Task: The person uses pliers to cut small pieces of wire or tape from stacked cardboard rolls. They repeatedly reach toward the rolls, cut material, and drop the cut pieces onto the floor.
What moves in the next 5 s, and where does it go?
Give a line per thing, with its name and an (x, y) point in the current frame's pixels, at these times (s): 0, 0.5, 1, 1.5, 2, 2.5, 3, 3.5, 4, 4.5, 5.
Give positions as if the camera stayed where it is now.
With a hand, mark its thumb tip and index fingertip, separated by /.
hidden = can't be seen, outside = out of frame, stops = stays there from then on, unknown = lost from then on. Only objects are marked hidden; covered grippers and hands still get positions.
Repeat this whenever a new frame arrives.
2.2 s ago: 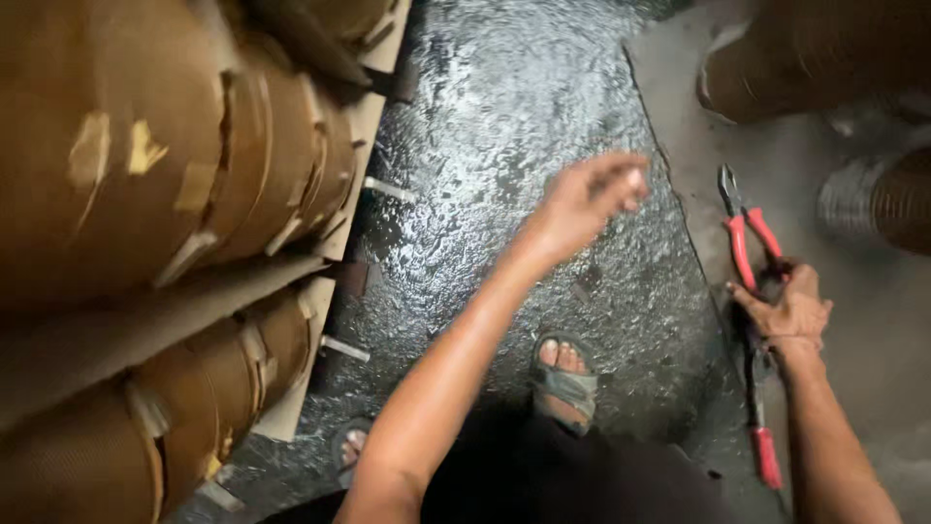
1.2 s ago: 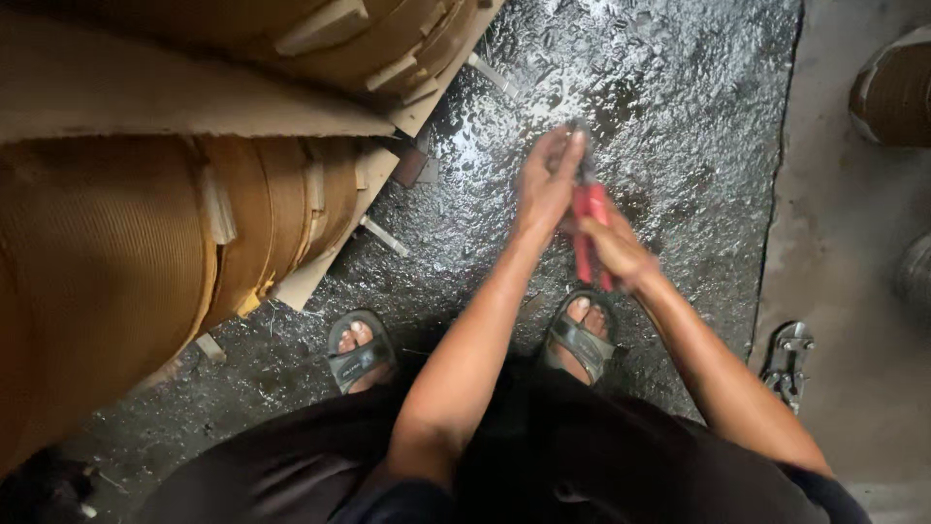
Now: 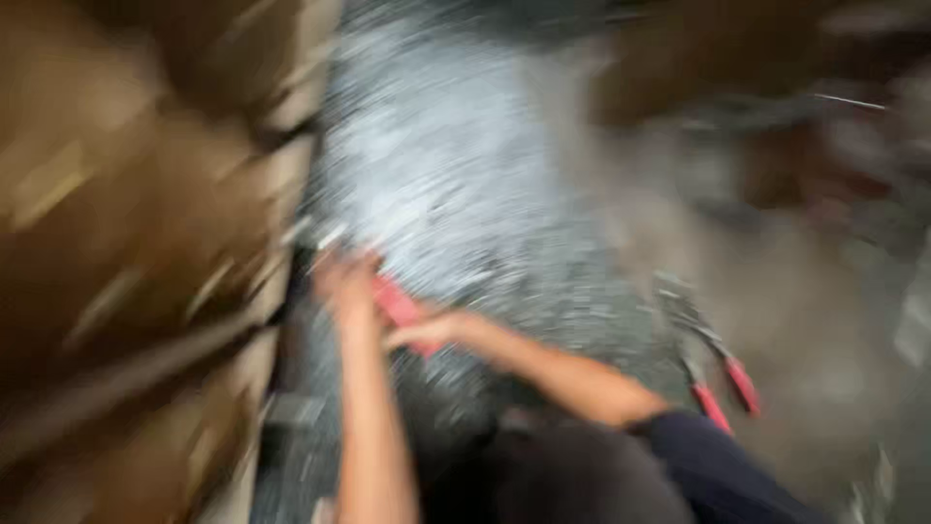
red-handled pliers: (393, 301) (365, 291) (367, 292) (434, 324) (580, 283) (623, 197) (618, 209) stops
left hand: (366, 246)/(340, 231) (345, 252)/(327, 240) (352, 249)/(337, 234) (317, 235)/(330, 222) (383, 204)/(396, 204) (347, 130)/(355, 107) (329, 57)/(303, 17) (332, 68)/(307, 28) (332, 82)/(307, 48) (330, 85)/(305, 40) (328, 73)/(306, 34)
right hand: (386, 348)/(378, 303) (364, 359)/(393, 330) (358, 362)/(378, 336) (436, 369)/(431, 350) (579, 319)/(596, 286) (608, 209)/(649, 198) (598, 190)/(634, 189) (599, 193)/(636, 193) (597, 188)/(634, 188) (598, 186)/(632, 185) (597, 181)/(632, 180)

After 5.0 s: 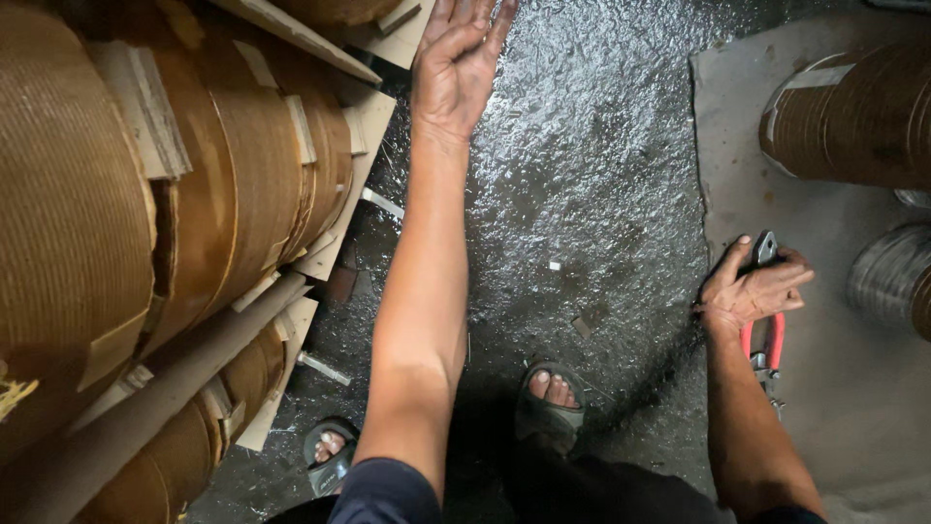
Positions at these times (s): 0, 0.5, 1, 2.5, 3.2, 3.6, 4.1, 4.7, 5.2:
red-handled bolt cutters: (767, 381) (767, 381) (767, 381) (583, 226) (505, 158) (501, 153) (492, 145) (482, 127) (497, 121)
left hand: (481, 24)/outside (478, 17)/outside (477, 4)/outside (552, 246)/(537, 237) (485, 196)/(465, 164) (480, 192)/(462, 159) (467, 181)/(443, 149) (450, 190)/(447, 154) (450, 180)/(444, 149)
right hand: (743, 231)/(787, 246) (744, 233)/(787, 241) (764, 347)/(828, 358) (602, 311)/(593, 301) (554, 216)/(546, 216) (559, 208)/(548, 204) (560, 181)/(552, 187) (524, 150)/(531, 154) (559, 155)/(559, 150)

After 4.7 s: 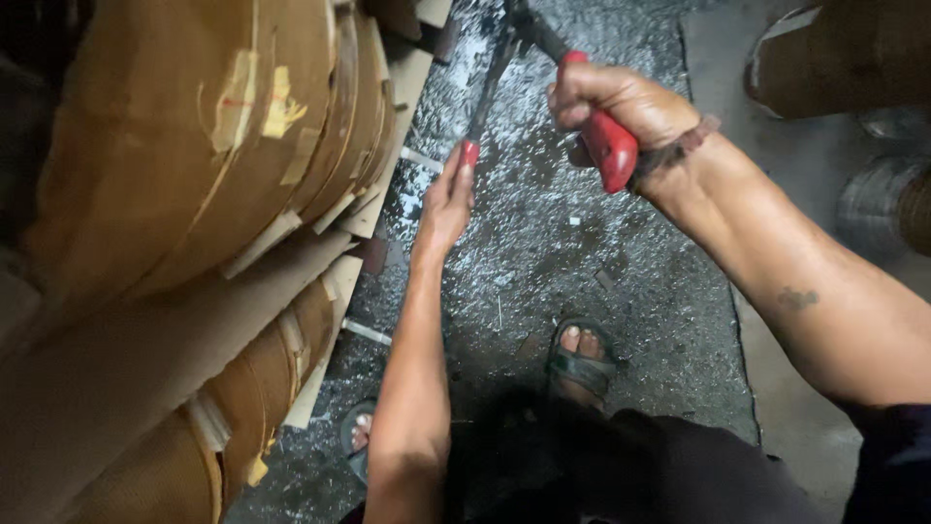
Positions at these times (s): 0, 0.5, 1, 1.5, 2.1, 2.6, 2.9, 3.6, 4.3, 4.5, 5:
red-handled bolt cutters: (521, 73) (529, 69) (529, 74) (528, 83) (530, 85) (494, 76) (461, 64) (520, 82) (528, 91) (518, 77) (489, 75)
left hand: (473, 161)/(465, 132) (472, 152)/(463, 127) (482, 172)/(474, 142) (470, 179)/(461, 147) (471, 176)/(462, 146) (453, 169)/(454, 145) (461, 180)/(447, 158) (460, 176)/(456, 147) (465, 178)/(458, 145) (457, 175)/(456, 145) (449, 161)/(447, 137)
right hand: (560, 87)/(566, 91) (582, 101)/(580, 99) (574, 89)/(570, 94) (593, 119)/(574, 123) (601, 123)/(581, 127) (505, 89)/(501, 98) (411, 70)/(405, 101) (582, 132)/(558, 121) (603, 124)/(572, 121) (565, 101)/(545, 103) (505, 33)/(498, 54)

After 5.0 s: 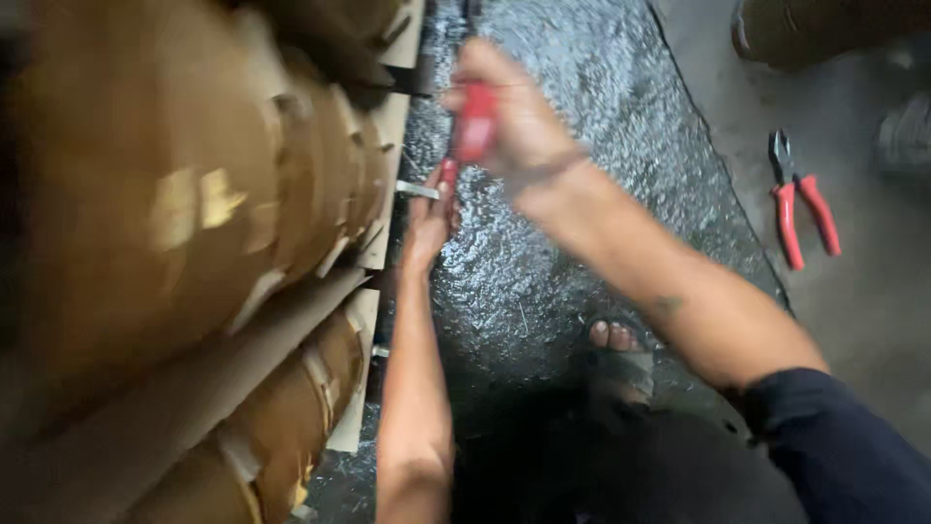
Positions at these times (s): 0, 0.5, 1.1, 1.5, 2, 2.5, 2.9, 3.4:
red-handled bolt cutters: (465, 90) (436, 90) (450, 112) (465, 137) (468, 145) (461, 159) (460, 154) (478, 159)
left hand: (451, 176)/(447, 154) (427, 189)/(428, 171) (443, 196)/(456, 213) (455, 172)/(469, 168) (483, 182)/(481, 158) (476, 203)/(456, 168) (472, 210)/(460, 181) (451, 190)/(436, 161)
right hand: (461, 52)/(462, 72) (298, 77)/(310, 124) (385, 131)/(394, 157) (470, 158)/(482, 131) (442, 173)/(498, 127) (425, 163)/(446, 156) (393, 150)/(423, 154) (450, 170)/(458, 167)

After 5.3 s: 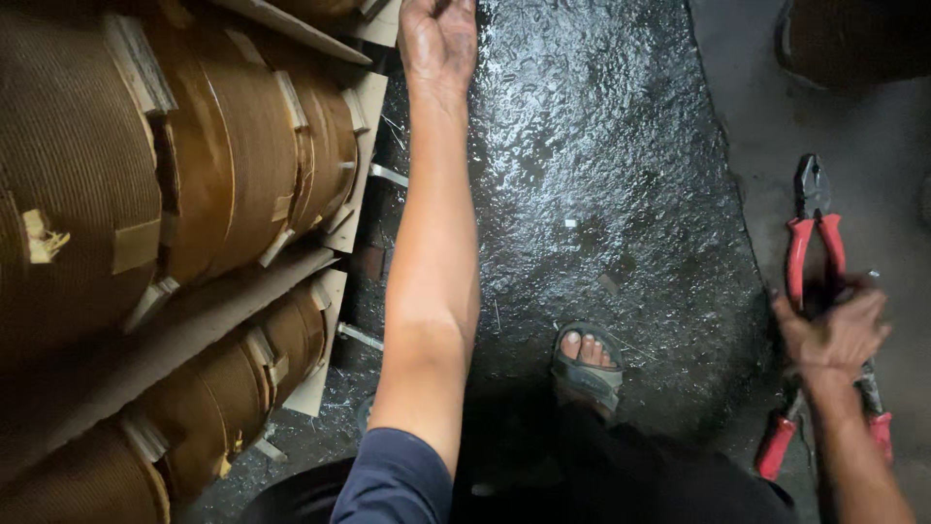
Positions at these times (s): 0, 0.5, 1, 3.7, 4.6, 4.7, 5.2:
red-handled pliers: (813, 229) (813, 229) (865, 227) (577, 54) (477, 267) (475, 328) (454, 389)
red-handled bolt cutters: (829, 371) (803, 385) stops
right hand: (772, 298)/(846, 284) (778, 290)/(874, 266) (837, 252)/(873, 259) (580, 64)/(590, 85) (509, 281)/(526, 255) (504, 334)/(515, 305) (495, 357)/(493, 346)

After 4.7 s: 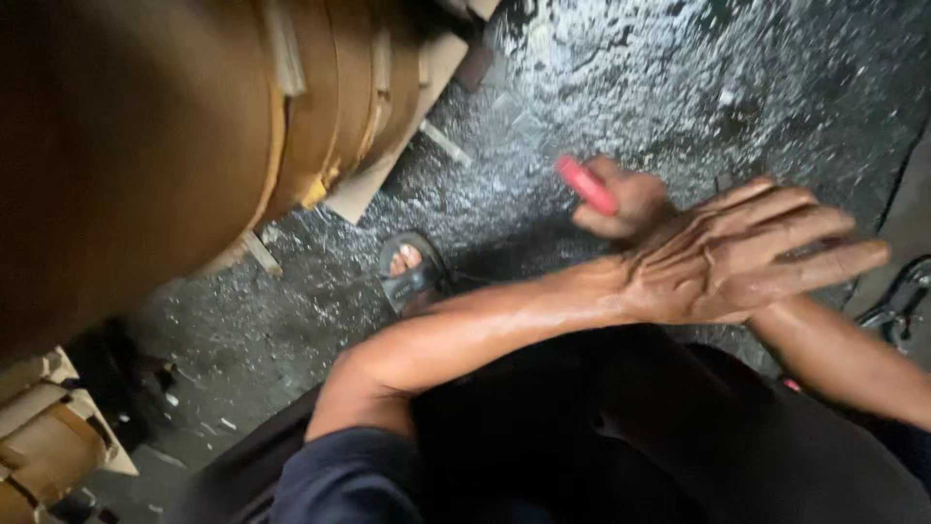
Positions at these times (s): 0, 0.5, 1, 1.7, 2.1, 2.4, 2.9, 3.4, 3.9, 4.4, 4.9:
red-handled pliers: (579, 178) (529, 237) (536, 222) (508, 231) (652, 203) (794, 246) (689, 247) (620, 248) (614, 249) (596, 245) (599, 251)
small silver metal strip piece: hidden (469, 201) (485, 176) (455, 164) (651, 115) (921, 174) (906, 170) stops
left hand: (797, 275)/(850, 224) (653, 301)/(704, 281) (480, 264)/(478, 259) (488, 240)/(497, 242) (483, 244)/(490, 242) (466, 248)/(476, 242) (488, 234)/(506, 222) (430, 190)/(437, 134) (428, 191)/(433, 135) (550, 49)/outside outside
right hand: (572, 211)/(590, 186) (556, 231)/(544, 224) (545, 262)/(545, 215) (509, 268)/(504, 274) (633, 244)/(641, 226) (755, 267)/(738, 261) (679, 274)/(671, 274) (624, 291)/(631, 258) (616, 287)/(620, 270) (594, 284)/(602, 260) (597, 293)/(603, 265)

